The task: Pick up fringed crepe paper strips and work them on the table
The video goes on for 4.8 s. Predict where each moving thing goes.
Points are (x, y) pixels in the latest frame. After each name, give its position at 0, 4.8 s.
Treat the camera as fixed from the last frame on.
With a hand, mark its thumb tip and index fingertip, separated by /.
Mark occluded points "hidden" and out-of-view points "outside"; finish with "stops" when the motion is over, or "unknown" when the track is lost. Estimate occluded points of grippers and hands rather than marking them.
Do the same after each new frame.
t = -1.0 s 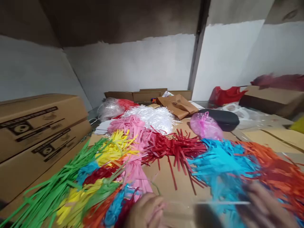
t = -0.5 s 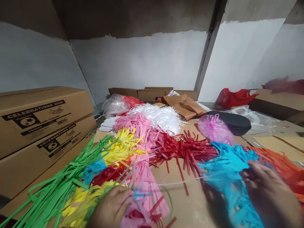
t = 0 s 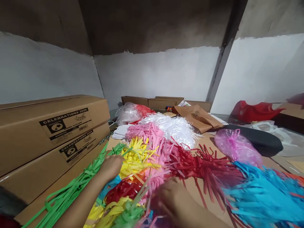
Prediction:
white ribbon garland with multicolored tassels: (124, 198) (153, 181)

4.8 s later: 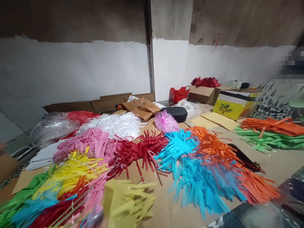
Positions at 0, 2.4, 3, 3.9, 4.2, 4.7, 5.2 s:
yellow fringed crepe paper strip: hidden (157, 206) (158, 199) (159, 198) (160, 195) (158, 198) (157, 197)

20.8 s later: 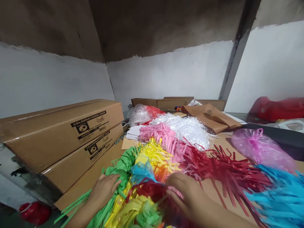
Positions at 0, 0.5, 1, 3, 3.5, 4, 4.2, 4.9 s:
white ribbon garland with multicolored tassels: (146, 196) (185, 183) stops
green fringed crepe paper strip: (119, 177) (108, 189) (109, 189) outside outside outside outside outside
left hand: (120, 181)/(121, 179) (111, 202)/(114, 200) (110, 203)/(114, 197) unknown

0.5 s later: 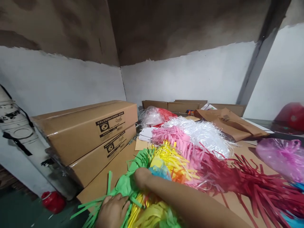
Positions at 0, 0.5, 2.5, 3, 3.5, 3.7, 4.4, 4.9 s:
green fringed crepe paper strip: (124, 187) (126, 187) outside outside outside outside outside outside

